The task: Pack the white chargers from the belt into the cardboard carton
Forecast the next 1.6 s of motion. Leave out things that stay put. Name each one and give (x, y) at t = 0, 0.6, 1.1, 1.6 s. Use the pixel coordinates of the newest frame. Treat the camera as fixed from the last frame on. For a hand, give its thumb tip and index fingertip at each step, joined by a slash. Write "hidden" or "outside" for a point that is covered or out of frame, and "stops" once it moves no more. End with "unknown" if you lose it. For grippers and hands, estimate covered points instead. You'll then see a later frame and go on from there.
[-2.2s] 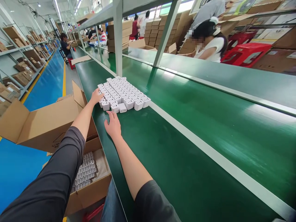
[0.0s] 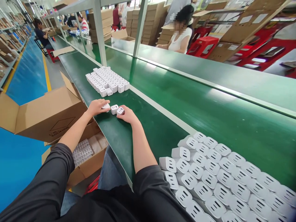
row of white chargers: (110, 108) (112, 111) (112, 110) (96, 103)
left hand: (111, 110)/(110, 104) (112, 116)/(114, 107) (114, 115)/(117, 104) (86, 96)/(96, 97)
right hand: (118, 116)/(118, 110) (120, 114)/(116, 106) (119, 114)/(117, 106) (115, 108)/(118, 97)

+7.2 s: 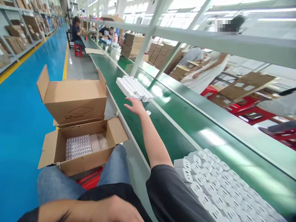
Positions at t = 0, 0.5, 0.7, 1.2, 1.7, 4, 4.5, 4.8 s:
single white charger: (148, 113) (151, 106) (152, 106) (152, 105) (150, 106) (146, 107) stops
cluster of white chargers: hidden (130, 91) (130, 91) (130, 93) (131, 99) (134, 99) stops
left hand: outside (129, 107)/(130, 103) (138, 93)/(134, 86) (137, 88)/(130, 83) (139, 94)/(132, 88) unknown
right hand: (125, 105)/(126, 99) (146, 107)/(151, 103) (146, 107)/(150, 103) (145, 107)/(148, 103) (143, 107)/(146, 104) (138, 108)/(143, 100) stops

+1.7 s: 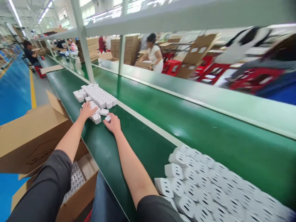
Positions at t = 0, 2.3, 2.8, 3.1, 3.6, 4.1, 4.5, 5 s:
single white charger: (108, 119) (101, 125) (99, 125) (100, 123) (106, 123) (103, 123) hidden hidden
right hand: (105, 120)/(108, 115) (98, 126)/(102, 112) (98, 126)/(102, 113) (99, 126)/(101, 112) (103, 125)/(106, 110) (102, 124)/(102, 117) (104, 120)/(103, 116) (105, 118)/(104, 115)

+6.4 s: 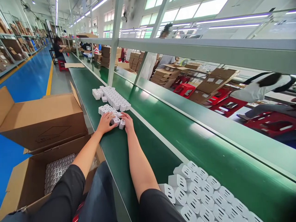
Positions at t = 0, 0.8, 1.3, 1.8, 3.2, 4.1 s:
handful of white chargers: (118, 121) (118, 123) (118, 122) (120, 123) hidden (73, 173)
left hand: (116, 123)/(115, 116) (117, 124)/(116, 118) (122, 128)/(118, 118) (123, 128)/(117, 117) unknown
right hand: (123, 118)/(121, 113) (121, 120)/(117, 114) (120, 120)/(116, 114) (119, 120)/(117, 112) (91, 120)/(89, 117) (79, 171)/(74, 172)

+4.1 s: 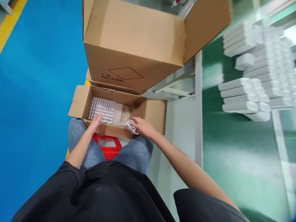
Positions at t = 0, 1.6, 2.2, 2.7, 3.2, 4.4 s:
handful of white chargers: (132, 126) (115, 121) (117, 121) (116, 121) (116, 121) hidden
left hand: (104, 115)/(104, 114) (105, 112)/(104, 112) (105, 112)/(104, 112) (105, 113)/(104, 112) (103, 110)/(102, 110) (266, 82)/(267, 77)
right hand: (136, 127)/(130, 125) (117, 122)/(116, 123) (118, 122)/(117, 121) (127, 120)/(127, 121) (130, 122)/(126, 119) (254, 103)/(272, 89)

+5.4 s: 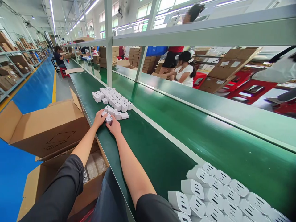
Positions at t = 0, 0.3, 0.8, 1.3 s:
small bunch of white chargers: (107, 117) (98, 119) (68, 162) (68, 170)
left hand: (106, 114)/(106, 109) (95, 117)/(95, 112) (70, 159)/(74, 159) (66, 169)/(74, 166)
right hand: (107, 124)/(110, 115) (98, 125)/(100, 116) (66, 166)/(67, 157) (67, 171)/(69, 167)

